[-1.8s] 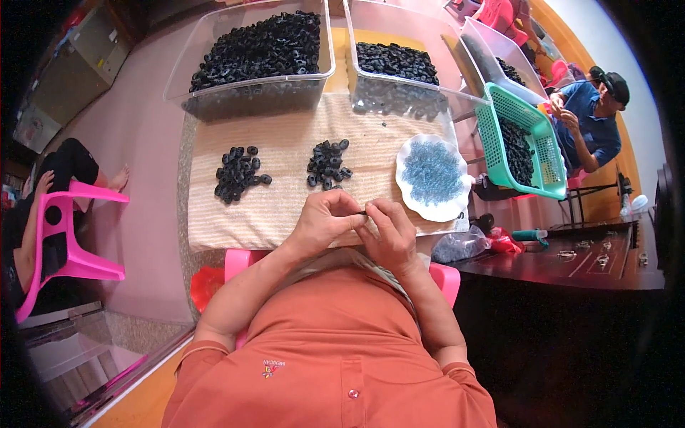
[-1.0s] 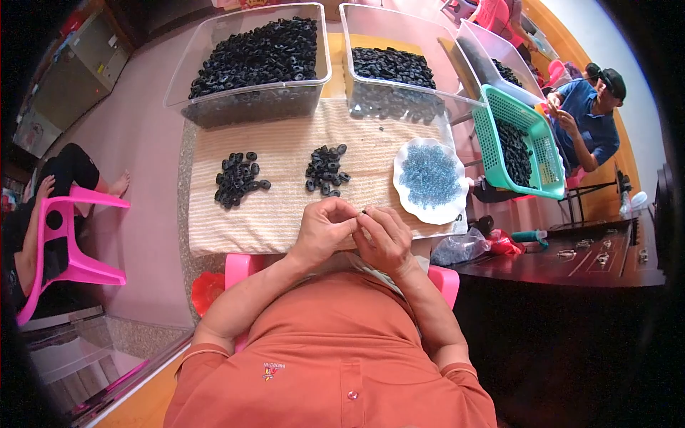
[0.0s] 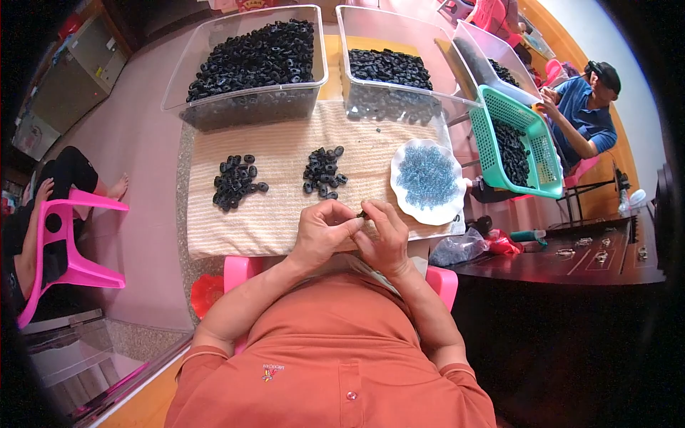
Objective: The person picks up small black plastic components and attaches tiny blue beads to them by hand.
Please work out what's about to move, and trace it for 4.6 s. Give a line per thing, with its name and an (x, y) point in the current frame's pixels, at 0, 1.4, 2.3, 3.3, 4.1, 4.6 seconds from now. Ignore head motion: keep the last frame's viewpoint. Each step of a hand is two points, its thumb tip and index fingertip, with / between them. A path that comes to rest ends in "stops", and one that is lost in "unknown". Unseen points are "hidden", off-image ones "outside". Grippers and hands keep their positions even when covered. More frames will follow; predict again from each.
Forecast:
small black plastic component: (362, 215) (382, 126) hidden hidden hidden hidden
small black plastic component: hidden hidden hidden (364, 208) (368, 217) (367, 221)
left hand: (358, 220)/(354, 219) (377, 132)/(370, 130) (336, 154)/(338, 142) (364, 211)/(367, 203) (367, 222)/(370, 213) (368, 226)/(369, 218)
right hand: (358, 228)/(365, 203) (361, 221)/(375, 197) (354, 230)/(356, 220) (416, 227)/(421, 209) (419, 209)/(423, 201) (422, 209)/(423, 201)

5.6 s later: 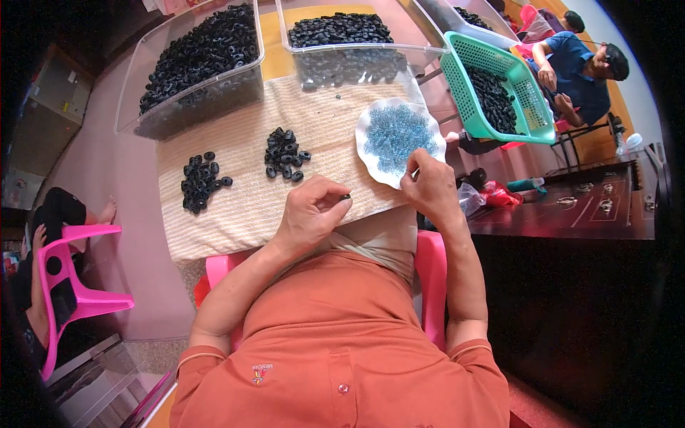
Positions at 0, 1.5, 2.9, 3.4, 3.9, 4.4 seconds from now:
small black plastic component: (346, 197) (370, 187) (317, 203) (303, 209) stops
tiny blue bead: (412, 175) (372, 189) hidden hidden hidden hidden
left hand: (348, 204)/(346, 194) (365, 186)/(364, 184) (318, 210)/(314, 201) (305, 214)/(301, 207) stops
right hand: (410, 172)/(415, 167) (372, 194)/(371, 184) (329, 191)/(325, 179) (297, 177)/(296, 161) (289, 162)/(284, 151) (299, 173)/(301, 171)

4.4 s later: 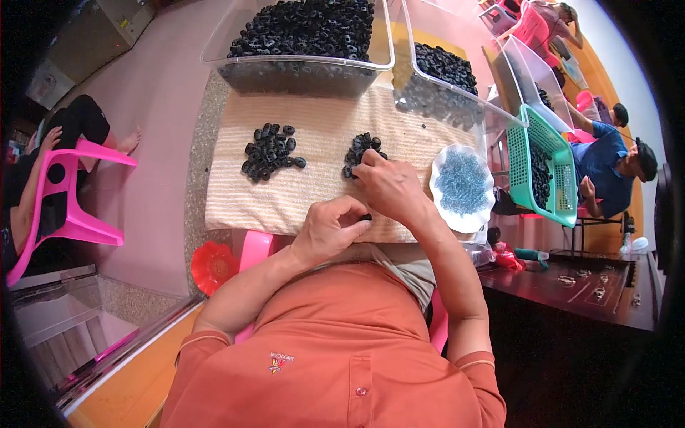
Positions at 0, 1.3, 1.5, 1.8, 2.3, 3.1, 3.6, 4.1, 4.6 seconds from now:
small black plastic component: (366, 217) (365, 215) (365, 215) (367, 214) (369, 217) (371, 231) (371, 224) hidden hidden
small black plastic cap piece: hidden (370, 210) (370, 211) (373, 211) (374, 215) (373, 230) (372, 223) hidden hidden
left hand: (366, 223)/(362, 214) (364, 221)/(363, 213) (364, 222)/(364, 213) (365, 222)/(365, 212) (365, 223)/(366, 214) (370, 236)/(364, 229) (368, 230)/(365, 217) (368, 232)/(364, 221) (441, 108)/(433, 95)
right hand: (366, 181)/(368, 179) (371, 210)/(373, 200) (371, 214)/(372, 204) (374, 216)/(375, 207) (376, 221)/(377, 213) (375, 235)/(375, 228) (378, 236)/(377, 218) (373, 245)/(372, 227) (388, 227)/(400, 215)

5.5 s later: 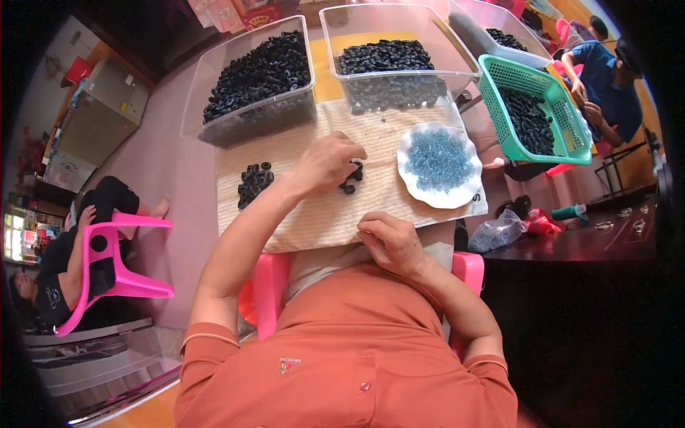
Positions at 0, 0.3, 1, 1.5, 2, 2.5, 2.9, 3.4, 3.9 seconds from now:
small black plastic component: hidden hidden (366, 186) (373, 201) (380, 210) (381, 214) (383, 215) (379, 204) (385, 214)
tiny blue bead: hidden hidden hidden hidden hidden hidden hidden (427, 198) (399, 210)
left hand: (356, 166)/(361, 156) (353, 172)/(364, 161) (367, 191)/(368, 181) (374, 206)/(375, 195) (382, 216)/(382, 206) (384, 221)/(384, 211) (384, 222)/(385, 210) (380, 213)/(383, 201) (385, 220)/(386, 207)
right hand: (364, 235)/(363, 227) (365, 234)/(365, 227) (435, 210)/(436, 192) (432, 209)/(436, 199) (430, 209)/(435, 203) (429, 209)/(436, 207) (432, 207)/(434, 207) (431, 203)/(431, 195) (400, 214)/(403, 209)

